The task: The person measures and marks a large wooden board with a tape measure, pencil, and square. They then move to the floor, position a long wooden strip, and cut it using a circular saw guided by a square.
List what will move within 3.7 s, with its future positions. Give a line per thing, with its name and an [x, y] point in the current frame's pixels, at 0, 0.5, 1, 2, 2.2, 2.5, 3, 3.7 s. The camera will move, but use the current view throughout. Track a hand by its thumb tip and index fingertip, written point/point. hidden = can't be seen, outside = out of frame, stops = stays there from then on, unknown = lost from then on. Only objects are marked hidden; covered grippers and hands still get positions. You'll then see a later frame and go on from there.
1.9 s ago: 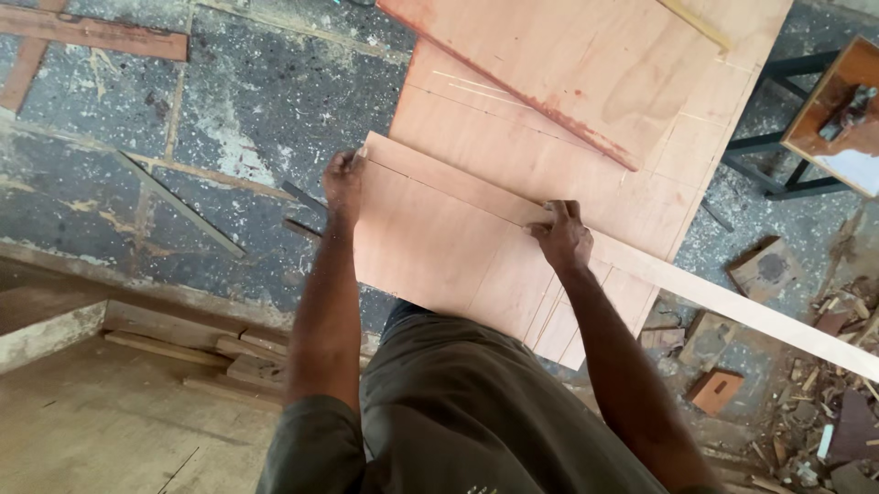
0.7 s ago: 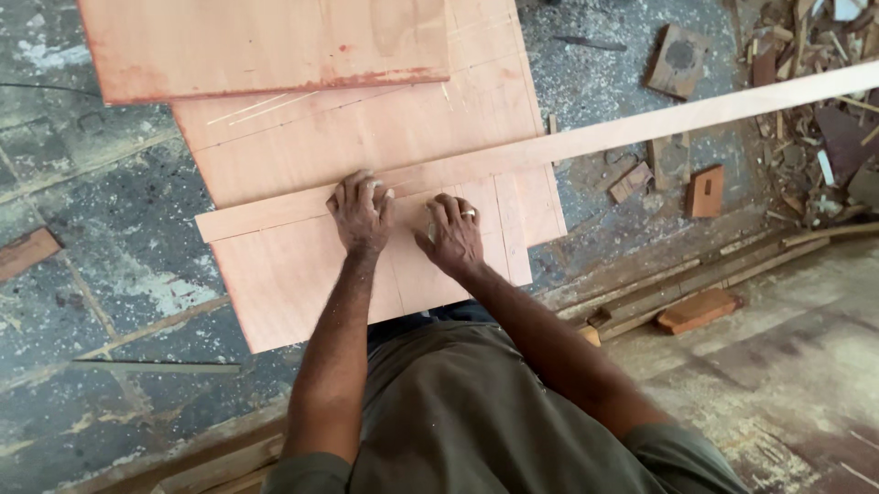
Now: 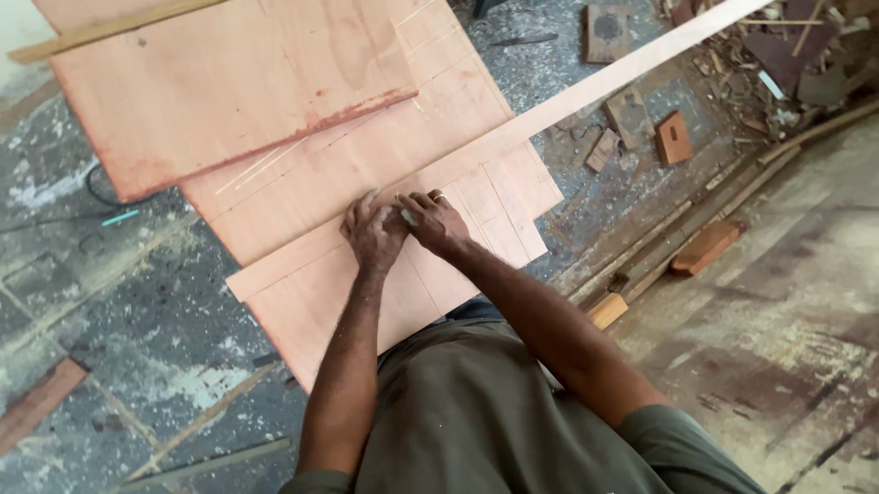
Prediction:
long pale wooden strip: [522, 129] [498, 142] [485, 148] [480, 150] [480, 149] [480, 149] [467, 154] [418, 187]
white tape measure: [409, 217] [581, 330] [562, 322] [555, 318] [556, 318] [555, 318] [546, 380] [400, 435]
left hand: [404, 220]/[395, 211] [409, 222]/[391, 204] [421, 226]/[385, 191] [419, 227]/[385, 193] [419, 227]/[384, 193] [417, 227]/[384, 193] [416, 226]/[384, 193] [412, 252]/[391, 201]
right hand: [406, 226]/[399, 195] [570, 308]/[573, 306] [562, 294]/[557, 307] [553, 292]/[549, 305] [553, 292]/[549, 305] [553, 292]/[548, 304] [545, 356]/[534, 366] [393, 408]/[394, 418]

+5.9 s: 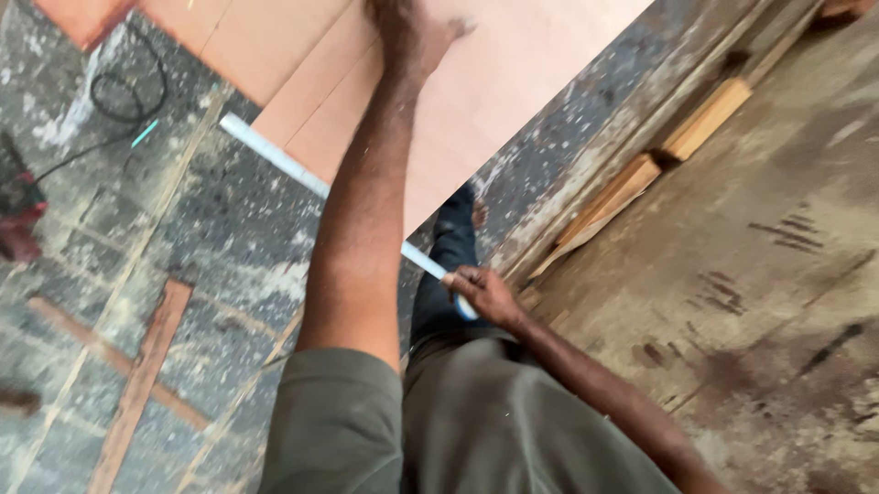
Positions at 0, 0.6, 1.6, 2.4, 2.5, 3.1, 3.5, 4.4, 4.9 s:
plywood board with pencil lines: [474, 96] [474, 96] [474, 96] [453, 16] [456, 13] outside [454, 2] stops
white tape measure: [466, 305] [572, 269] [597, 91] [576, 38] [579, 40] hidden hidden outside outside
right hand: [450, 277]/[455, 294] [567, 238]/[561, 247] [581, 52]/[588, 77] [554, 7]/[557, 35] [555, 8]/[561, 36] outside [492, 14]/outside outside outside

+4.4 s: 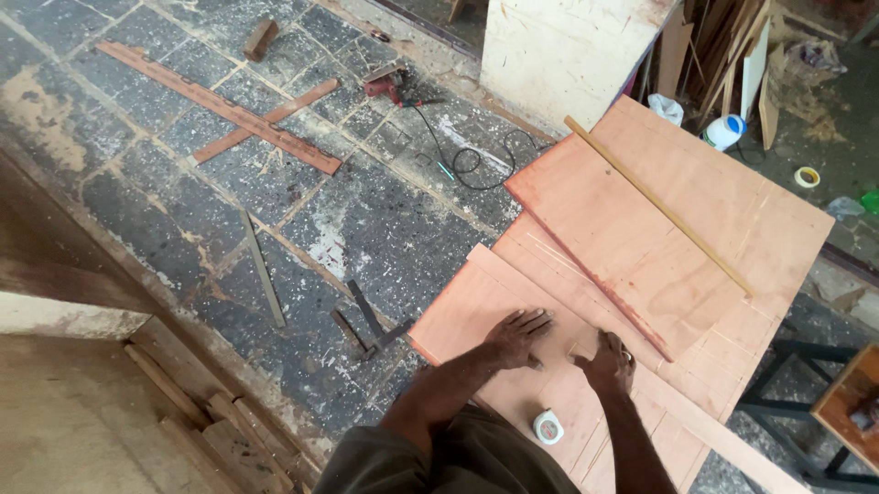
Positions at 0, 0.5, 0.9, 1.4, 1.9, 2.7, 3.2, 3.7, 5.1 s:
long pale wooden strip: [646, 383] [627, 373] [660, 398] [593, 348] [586, 336] [643, 383] [671, 406] stops
plywood board with pencil lines: [549, 384] [549, 384] [549, 384] [549, 384] [549, 384] [549, 384] [549, 384] [549, 384] [537, 366]
left hand: [540, 372]/[550, 324] [521, 343]/[516, 305] [480, 288]/[462, 259] [471, 275]/[463, 257] [473, 280]/[465, 262] [489, 310]/[484, 285] [478, 286]/[467, 264] [477, 287]/[466, 261] [474, 276]/[469, 263]

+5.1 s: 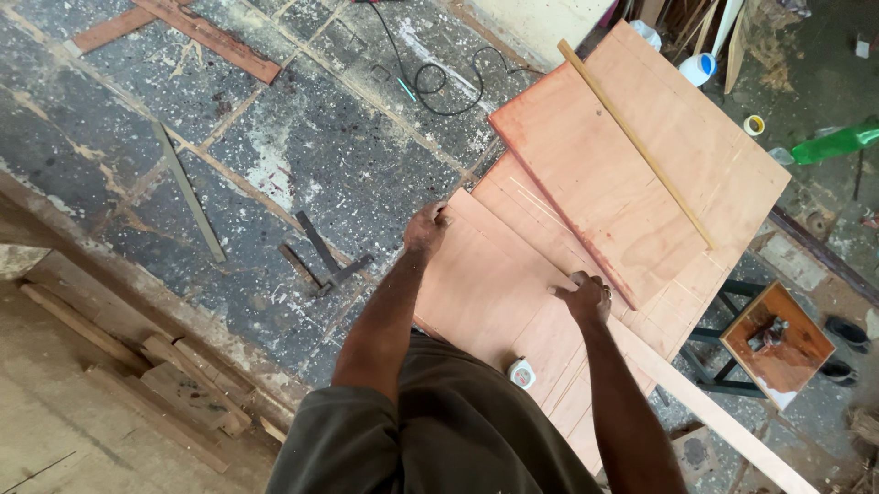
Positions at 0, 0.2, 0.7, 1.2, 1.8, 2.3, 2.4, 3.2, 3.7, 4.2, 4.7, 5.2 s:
long pale wooden strip: [632, 347] [633, 346] [627, 344] [613, 328] [614, 325] [625, 329] [624, 331] [620, 327] [622, 330] [653, 348] [655, 347] [663, 359]
plywood board with pencil lines: [515, 316] [514, 316] [502, 308] [486, 291] [487, 286] [493, 286] [494, 286] [509, 294] [526, 307] [536, 303] [542, 303] [541, 309]
left hand: [450, 218]/[444, 203] [449, 219]/[443, 204] [450, 219]/[443, 205] [445, 218]/[444, 203] [445, 223]/[444, 202] [449, 223]/[441, 205] [449, 224]/[441, 206] [446, 226]/[439, 210] [446, 225]/[439, 205] [526, 268]/[538, 248] [541, 285]/[546, 260] [544, 283]/[548, 260]
right hand: [550, 290]/[574, 277] [550, 290]/[573, 275] [550, 290]/[568, 270] [550, 291]/[568, 271] [552, 295]/[568, 276] [550, 296]/[566, 279] [549, 296]/[565, 279] [546, 296]/[563, 276] [545, 295]/[560, 276] [544, 292]/[561, 275] [542, 293]/[562, 273] [538, 310]/[562, 297]

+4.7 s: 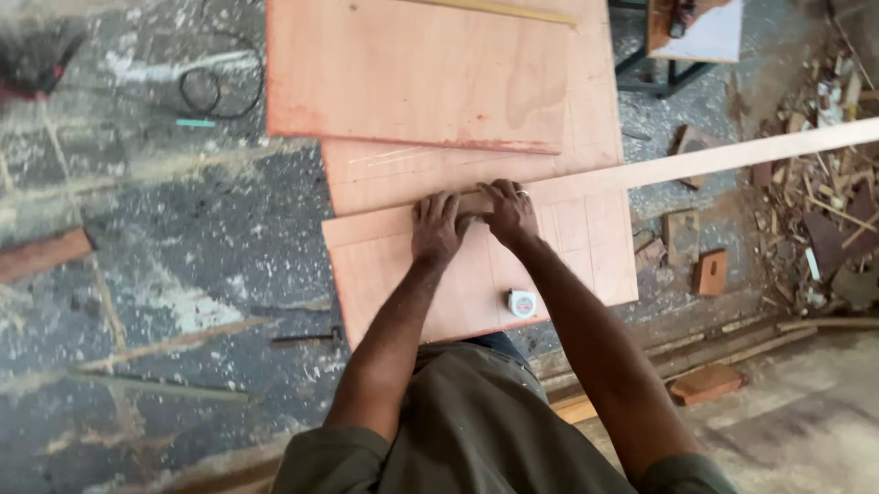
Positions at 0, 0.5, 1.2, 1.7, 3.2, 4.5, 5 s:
long pale wooden strip: [604, 180] [615, 179] [617, 176] [596, 177] [575, 181] [567, 173] [556, 183]
plywood board with pencil lines: [483, 268] [482, 269] [483, 271] [485, 268] [456, 270] [455, 265] [459, 271]
white tape measure: [522, 303] [522, 303] [512, 284] [513, 239] [415, 250] stops
left hand: [472, 219]/[456, 194] [473, 215]/[457, 193] [470, 215]/[455, 193] [471, 217]/[455, 194] [422, 219]/[407, 195] stops
right hand: [479, 219]/[479, 187] [490, 232]/[498, 204] [506, 298]/[502, 272] [514, 254]/[518, 222] [542, 236]/[564, 223] [580, 200]/[589, 176] [552, 232]/[556, 225]

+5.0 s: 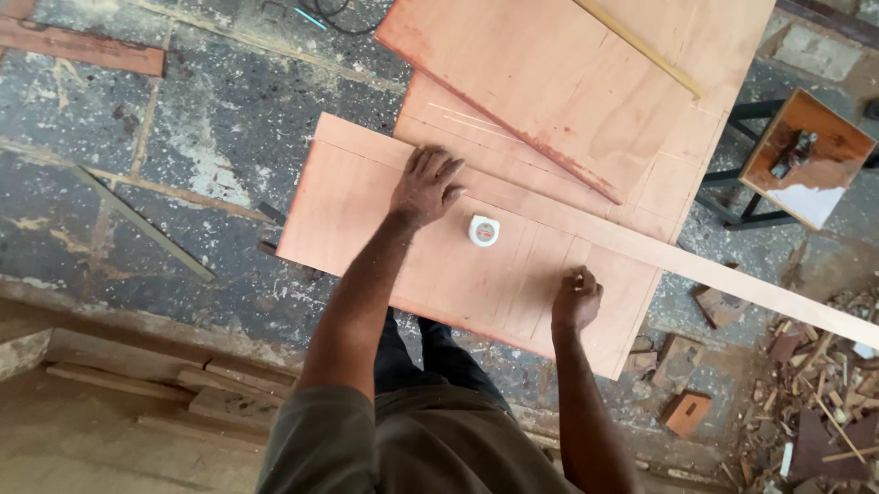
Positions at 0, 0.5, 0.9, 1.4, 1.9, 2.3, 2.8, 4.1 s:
long pale wooden strip: [597, 232] [578, 229] [574, 226] [555, 199] [555, 199] [555, 199] [555, 199] hidden
plywood board with pencil lines: [467, 258] [440, 241] [439, 242] [446, 240] [446, 240] [446, 240] [446, 240] hidden
left hand: [461, 188]/[458, 159] [417, 173]/[417, 142] [422, 172]/[419, 140] [377, 209]/[364, 183] [293, 426]/[286, 440] [189, 381]/[194, 378] [139, 354]/[150, 354] [83, 1]/outside
right hand: [570, 273]/[576, 269] [530, 263]/[543, 257] [530, 269]/[546, 262] [534, 275]/[548, 263] [409, 288]/[407, 273] [239, 368]/[240, 352] [134, 238]/[137, 224] [272, 19]/[284, 24]

